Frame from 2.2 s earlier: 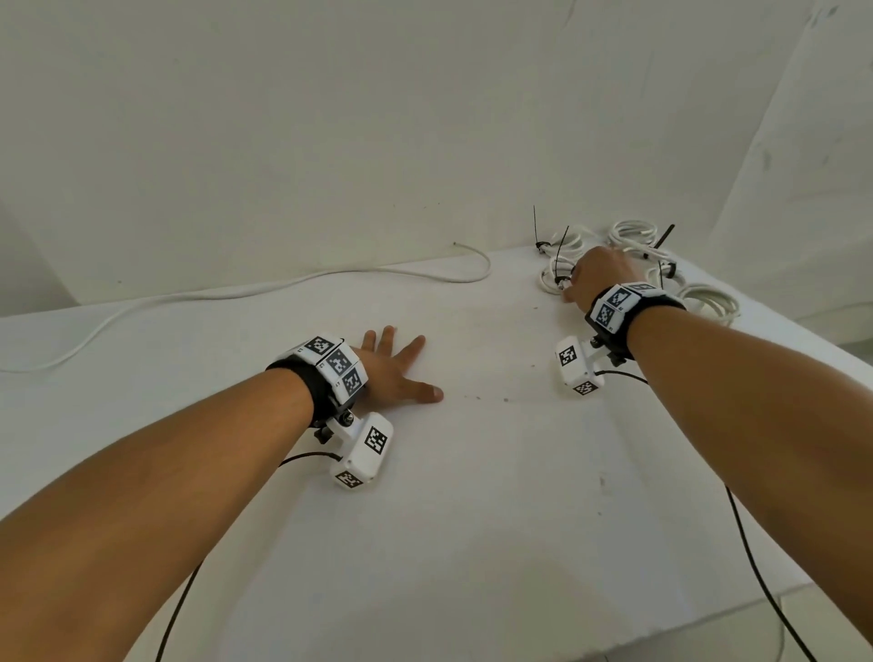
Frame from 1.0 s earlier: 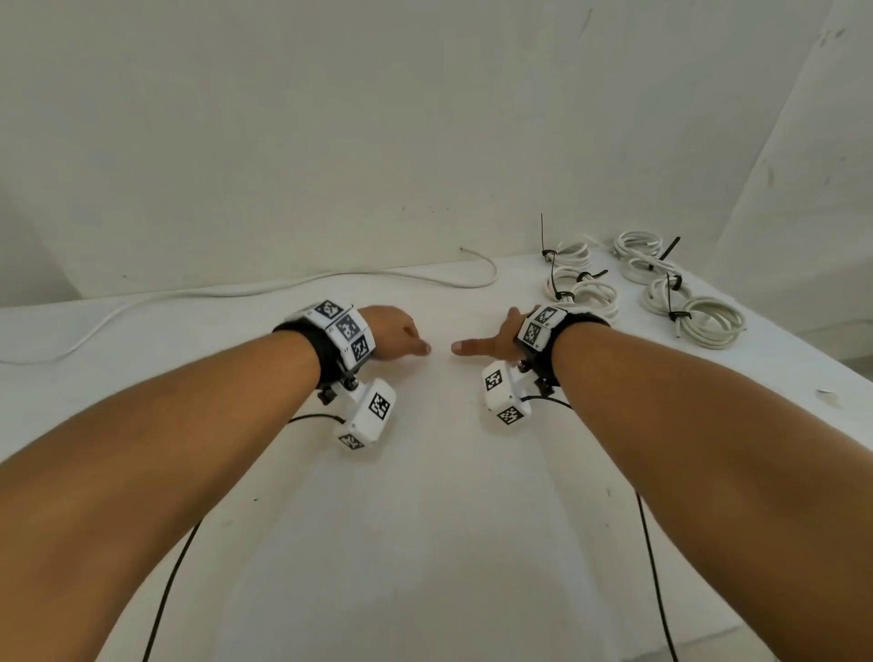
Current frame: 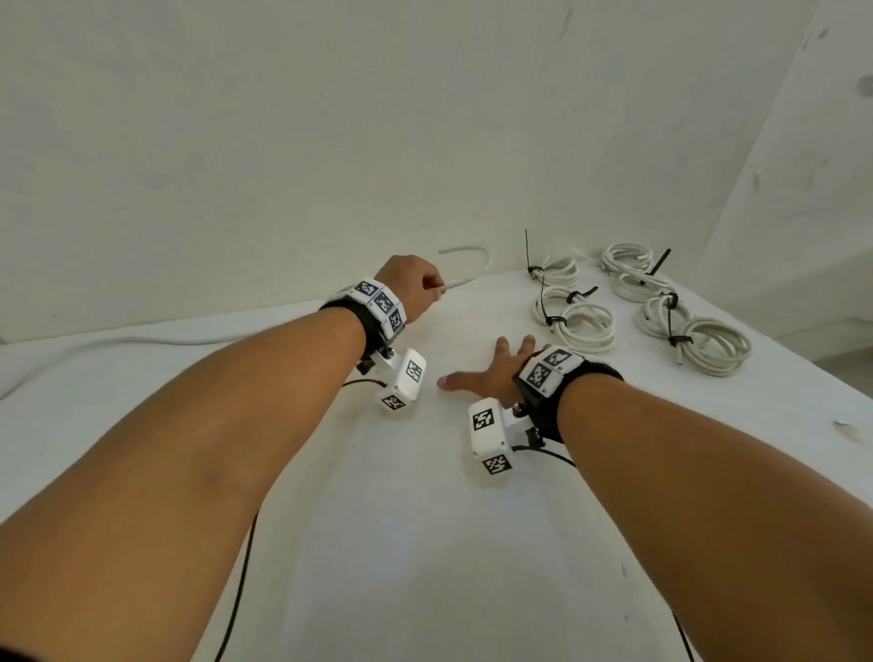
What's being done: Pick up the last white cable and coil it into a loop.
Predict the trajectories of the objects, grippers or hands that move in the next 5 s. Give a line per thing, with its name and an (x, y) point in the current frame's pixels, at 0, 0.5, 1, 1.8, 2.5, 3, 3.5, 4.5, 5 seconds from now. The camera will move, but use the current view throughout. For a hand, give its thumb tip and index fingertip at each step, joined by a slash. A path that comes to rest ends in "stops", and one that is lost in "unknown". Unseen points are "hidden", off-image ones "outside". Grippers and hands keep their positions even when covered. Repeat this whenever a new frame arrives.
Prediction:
white cable: (232, 337) (218, 369) (325, 400) (270, 408) (248, 438) (275, 421) (224, 381) (247, 386) (204, 354)
left hand: (440, 292)/(440, 292) (423, 308)/(421, 309) (213, 294)/(246, 342) outside (98, 357)/(102, 406) (134, 432)/(106, 521) (1, 382)/outside (171, 415)/(132, 503) (7, 405)/(14, 527)
right hand: (435, 379)/(501, 341) (446, 263)/(430, 265) (304, 285)/(282, 301) (256, 309)/(280, 311) (145, 480)/(162, 484) (176, 421)/(196, 409) (130, 378)/(152, 434) (165, 460)/(188, 448) (140, 359)/(157, 360)

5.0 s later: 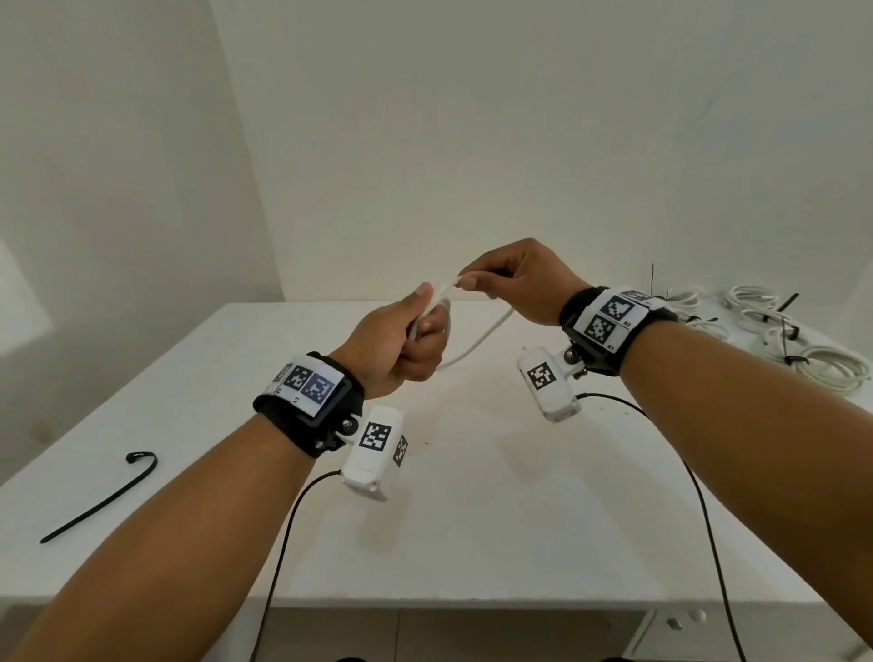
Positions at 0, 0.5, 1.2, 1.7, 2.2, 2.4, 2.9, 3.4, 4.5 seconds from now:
white cable: (439, 303) (432, 250) (421, 260) (403, 285) (440, 339) (440, 342) (449, 334) (430, 296) hidden
left hand: (429, 279)/(422, 329) (394, 222)/(409, 265) (376, 214)/(382, 237) (422, 294)/(421, 307) (443, 311)/(439, 366) (443, 311)/(446, 359) (447, 313)/(429, 347) (406, 252)/(415, 282) (446, 290)/(440, 347)
right hand: (459, 277)/(459, 283) (459, 280)/(438, 279) (473, 347)/(471, 361) (435, 355)/(442, 371) (445, 344)/(464, 328) (447, 339)/(464, 323) (459, 314)/(469, 313) (453, 333)/(459, 350) (439, 334)/(440, 336)

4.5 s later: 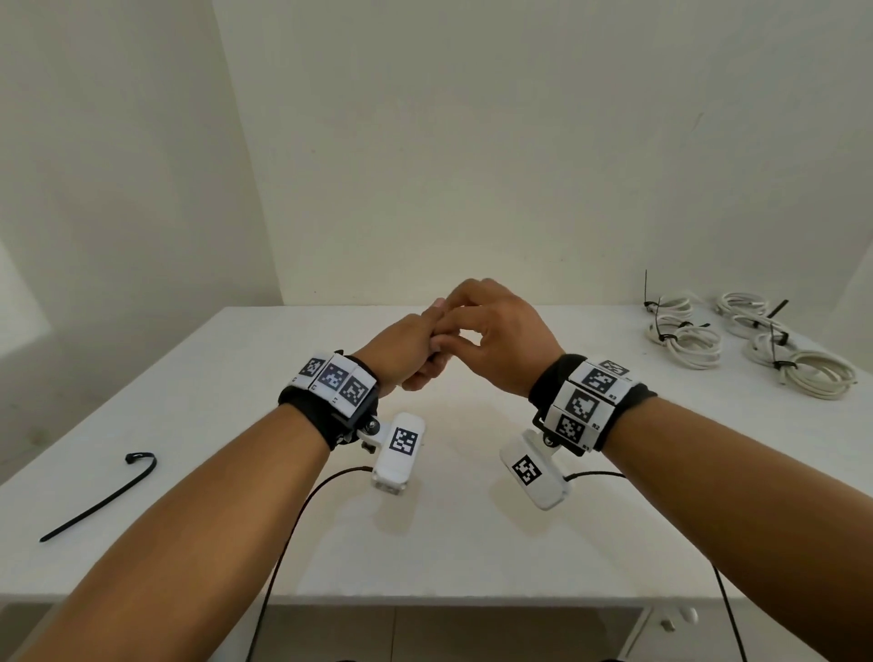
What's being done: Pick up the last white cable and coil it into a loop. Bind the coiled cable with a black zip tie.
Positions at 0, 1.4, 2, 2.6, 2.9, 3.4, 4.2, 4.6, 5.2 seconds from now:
white cable: hidden (343, 358) (72, 428) (121, 408) (267, 376) (466, 366) (435, 365) (440, 370) (444, 375)
black zip tie: (108, 498) (108, 498) (108, 498) (164, 415) (341, 379) (474, 334) (425, 341) (427, 332) (448, 336)
left hand: (443, 294)/(437, 350) (325, 310)/(336, 336) (53, 389)/(60, 416) (97, 369)/(105, 390) (254, 335)/(258, 358) (462, 326)/(458, 338) (420, 335)/(425, 350) (425, 340)/(432, 354) (438, 337)/(446, 349)
right hand: (436, 336)/(437, 339) (336, 327)/(338, 309) (148, 462)/(137, 458) (193, 420)/(205, 426) (342, 364)/(338, 354) (485, 313)/(487, 314) (447, 339)/(453, 324) (436, 368)/(430, 361) (448, 327)/(446, 328)

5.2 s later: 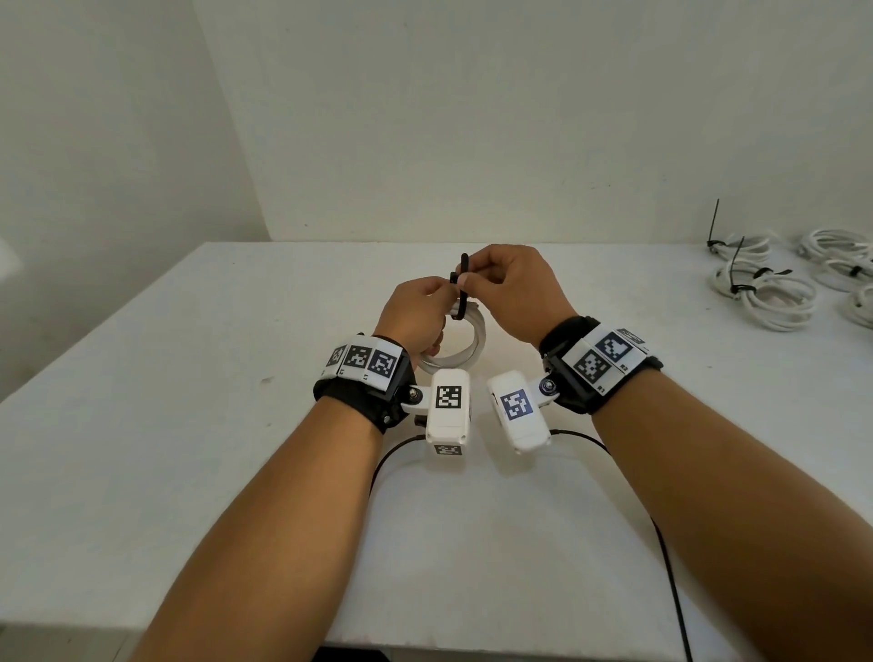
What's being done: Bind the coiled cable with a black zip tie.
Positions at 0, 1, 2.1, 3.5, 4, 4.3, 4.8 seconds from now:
white cable: (456, 337) (446, 336) (451, 342) (463, 344) (474, 347) (476, 343) (481, 340)
black zip tie: (462, 289) (461, 310) (458, 300) (483, 311) (480, 302) (483, 313) (485, 279)
left hand: (449, 288)/(460, 304) (436, 295)/(448, 310) (445, 294)/(460, 312) (469, 297)/(483, 315) (471, 297)/(495, 308) (478, 276)/(485, 320) (481, 286)/(487, 314)
right hand: (463, 276)/(460, 276) (469, 273)/(474, 303) (469, 278)/(471, 296) (467, 284)/(469, 286) (484, 255)/(491, 261) (481, 259)/(490, 264) (479, 258)/(484, 294)

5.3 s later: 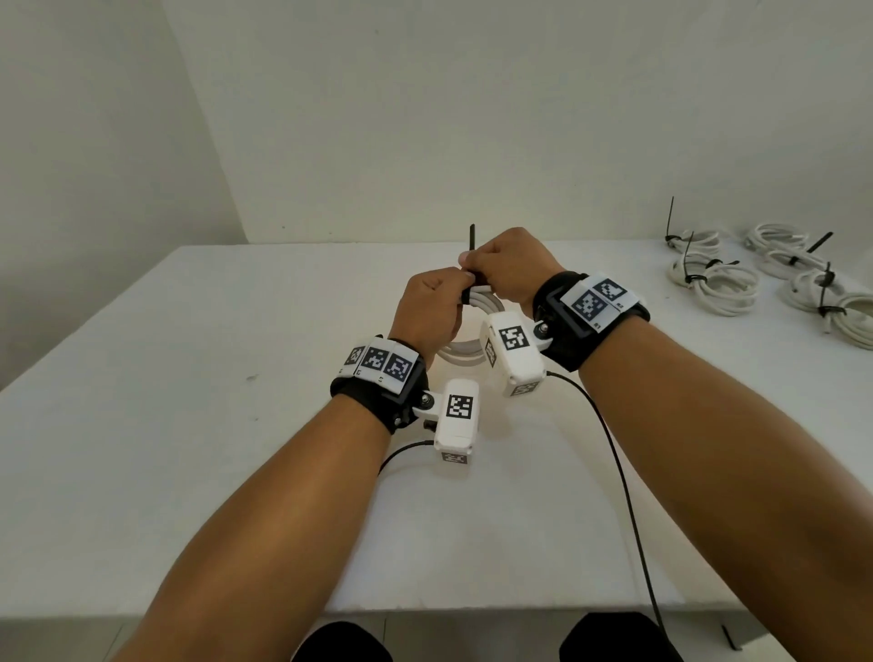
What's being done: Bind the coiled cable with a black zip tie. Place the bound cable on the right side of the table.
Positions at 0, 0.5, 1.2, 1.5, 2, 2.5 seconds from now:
white cable: (467, 329) (485, 338) (602, 323) (723, 311) hidden hidden
black zip tie: (471, 259) (496, 259) (607, 284) (719, 278) (756, 298) (746, 297)
left hand: (462, 273)/(468, 303) (490, 283)/(491, 313) (610, 267)/(601, 298) (601, 289)/(580, 280) (552, 348)/(519, 302) (552, 351)/(520, 301)
right hand: (463, 259)/(486, 288) (485, 267)/(504, 295) (626, 284)/(614, 303) (707, 305)/(716, 314) (738, 337)/(768, 328) (721, 339)/(746, 335)

